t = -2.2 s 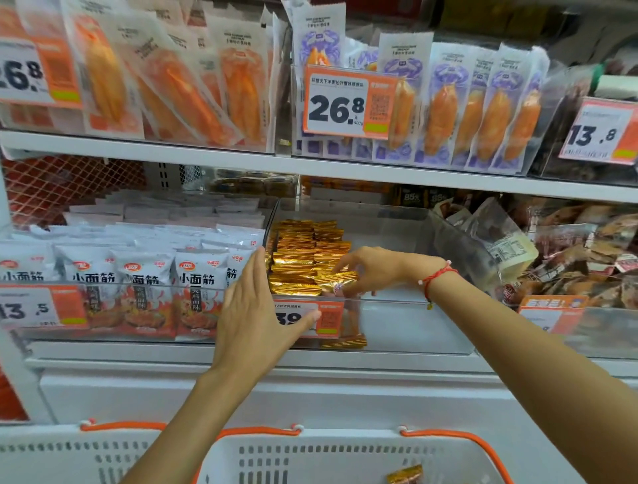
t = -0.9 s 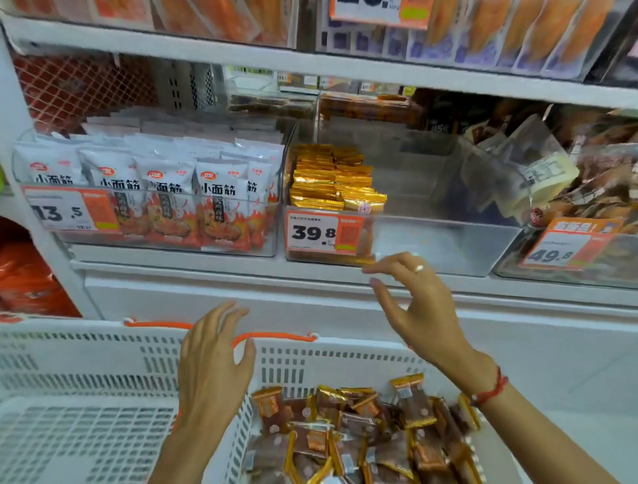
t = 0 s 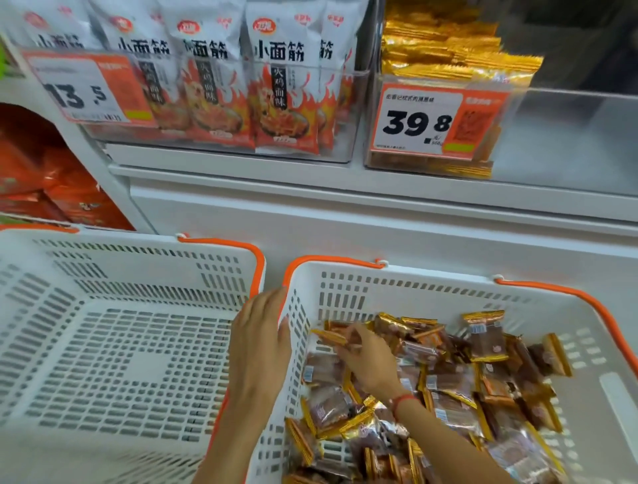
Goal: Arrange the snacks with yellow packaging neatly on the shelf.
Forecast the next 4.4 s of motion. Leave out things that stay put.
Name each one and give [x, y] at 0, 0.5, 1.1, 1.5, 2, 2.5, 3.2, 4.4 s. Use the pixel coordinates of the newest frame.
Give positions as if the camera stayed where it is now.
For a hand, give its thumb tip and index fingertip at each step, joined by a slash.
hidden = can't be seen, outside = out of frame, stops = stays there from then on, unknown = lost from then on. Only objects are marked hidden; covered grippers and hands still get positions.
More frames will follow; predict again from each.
gold-edged brown snack packet: [331, 338] [420, 375] [392, 367] [391, 354] [436, 330] hidden hidden hidden
gold-edged brown snack packet: hidden hidden [442, 382] [449, 344] [477, 362] [510, 109] [496, 66] [479, 75]
left hand: [286, 323]/[282, 289] [433, 377]/[424, 363] [391, 376]/[373, 358] [390, 360]/[379, 341] [425, 306]/[432, 282] [539, 118]/[543, 63] [516, 66]/outside [412, 152]/[422, 73]
right hand: [336, 346]/[346, 343] [422, 379]/[417, 368] [466, 386]/[453, 363] [452, 370]/[441, 353] [499, 357]/[486, 318] [536, 127]/[547, 58] [518, 69]/outside [509, 84]/[478, 54]

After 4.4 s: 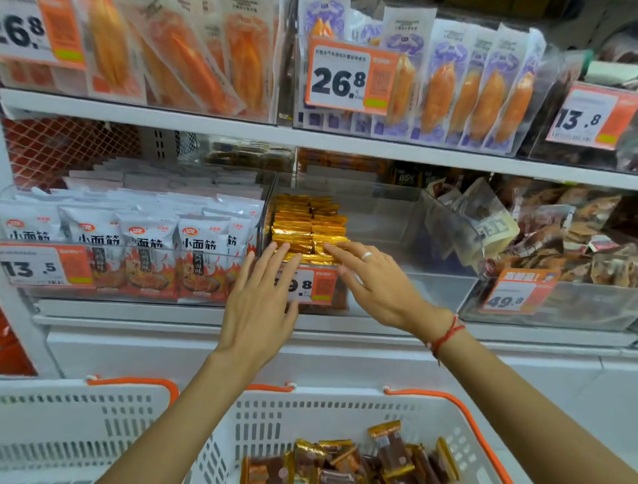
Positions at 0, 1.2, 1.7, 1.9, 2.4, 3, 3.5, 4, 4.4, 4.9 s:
gold-edged brown snack packet: hidden [318, 468] [304, 464] [314, 475] [311, 479] outside [306, 483] outside hidden hidden
gold-edged brown snack packet: hidden outside outside [352, 473] outside outside outside hidden hidden hidden
gold-edged brown snack packet: hidden hidden hidden hidden hidden outside outside outside outside [348, 385]
left hand: [294, 300]/[293, 253] [323, 470]/[314, 454] [305, 428]/[306, 447] [314, 467]/[327, 474] [321, 477]/[325, 465] [275, 472]/[289, 472] [307, 462]/[310, 479] outside [324, 468]/[344, 466] [346, 383]/[350, 352]
right hand: [338, 264]/[325, 244] outside [352, 475]/[342, 458] [361, 463]/[356, 448] outside/[335, 472] outside outside/[355, 466] outside/[350, 445] [336, 459]/[333, 412] [348, 390]/[343, 349]

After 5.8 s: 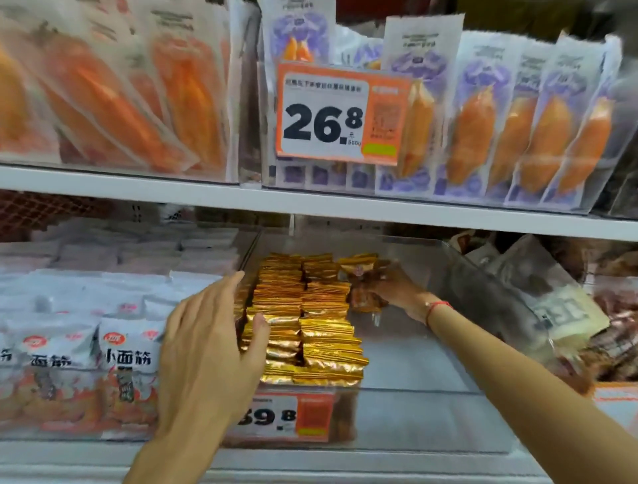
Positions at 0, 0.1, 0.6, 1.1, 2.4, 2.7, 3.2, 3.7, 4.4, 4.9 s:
left hand: [262, 315]/[241, 280] [262, 314]/[242, 279] [262, 321]/[246, 281] [264, 320]/[249, 284] outside outside outside outside outside outside
right hand: [357, 287]/[359, 279] [351, 289]/[356, 284] [355, 279]/[361, 280] [356, 286]/[369, 279] outside outside outside outside outside outside

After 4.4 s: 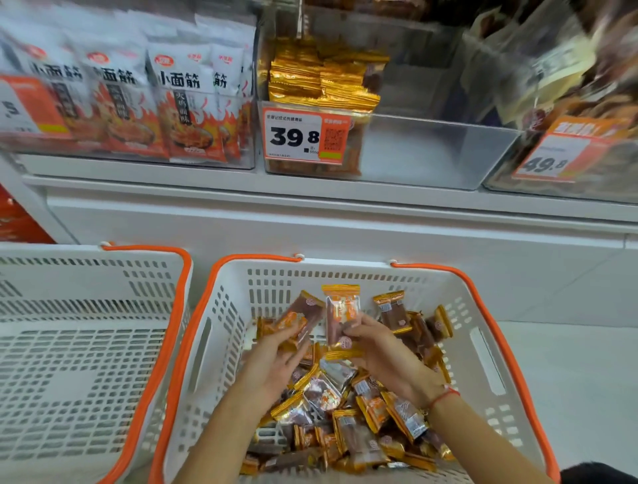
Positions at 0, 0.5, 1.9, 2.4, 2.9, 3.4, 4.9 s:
gold-edged brown snack packet: [300, 318] [294, 338] [287, 291] hidden hidden hidden hidden
gold-edged brown snack packet: [342, 319] [354, 373] [314, 291] [388, 133] [409, 50] [379, 93] [377, 86]
left hand: [304, 331]/[296, 320] [293, 344]/[300, 326] [286, 273]/[304, 281] [389, 108]/[374, 79] [293, 36]/[265, 24] [293, 46]/[270, 36] [248, 218]/[247, 192]
right hand: [339, 333]/[337, 328] [365, 342]/[355, 326] [315, 290]/[321, 273] [357, 162]/[364, 123] [395, 70]/[403, 52] [372, 111]/[372, 98] [387, 250]/[372, 246]

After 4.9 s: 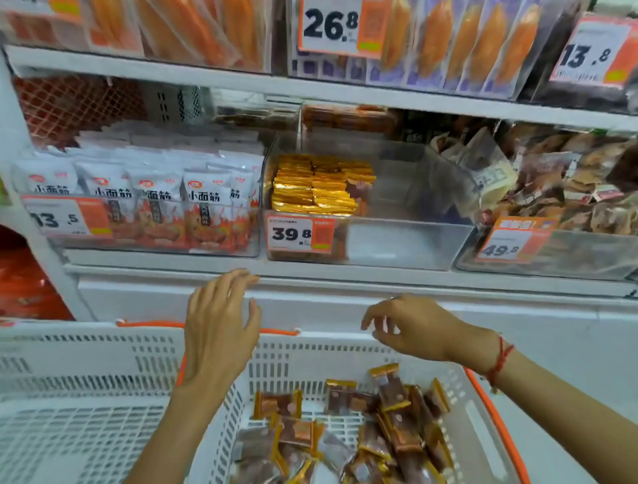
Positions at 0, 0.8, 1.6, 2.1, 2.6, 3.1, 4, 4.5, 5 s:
gold-edged brown snack packet: [297, 433] [292, 431] [266, 389] [269, 399] [308, 426] [291, 429] [316, 420] hidden hidden
gold-edged brown snack packet: hidden hidden [295, 431] [311, 412] [325, 434] [294, 433] hidden hidden hidden
gold-edged brown snack packet: hidden hidden outside outside outside outside [341, 409] [335, 304] [397, 169]
left hand: [251, 301]/[251, 278] [229, 418]/[229, 391] [267, 401]/[262, 400] [270, 404]/[267, 403] [302, 408]/[324, 417] [284, 417]/[298, 417] [321, 390]/[341, 394] [344, 304]/[342, 289] [310, 174]/[275, 140]
right hand: [372, 326]/[359, 323] [264, 463]/[261, 431] [309, 408]/[305, 406] [315, 411]/[319, 427] [312, 434]/[314, 410] outside [326, 368]/[331, 370] [337, 314]/[331, 280] [391, 178]/[402, 152]

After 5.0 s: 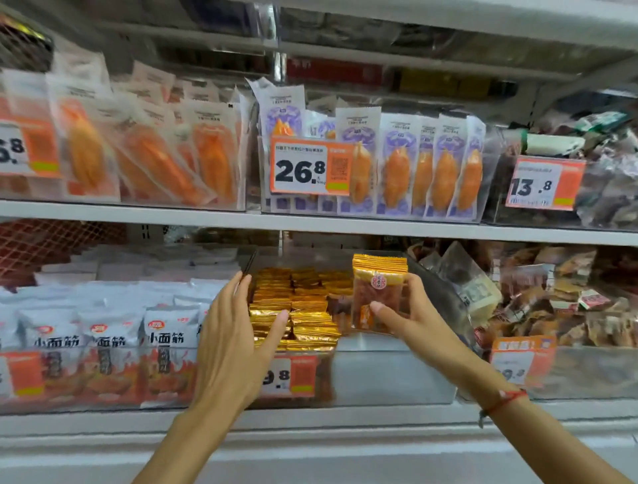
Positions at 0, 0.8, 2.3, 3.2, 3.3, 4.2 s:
gold-edged brown snack packet: [378, 293] [343, 318] stops
left hand: [284, 313]/[248, 272] [276, 315]/[242, 290] outside outside outside outside
right hand: [372, 306]/[381, 277] [347, 325]/[347, 313] outside outside outside outside

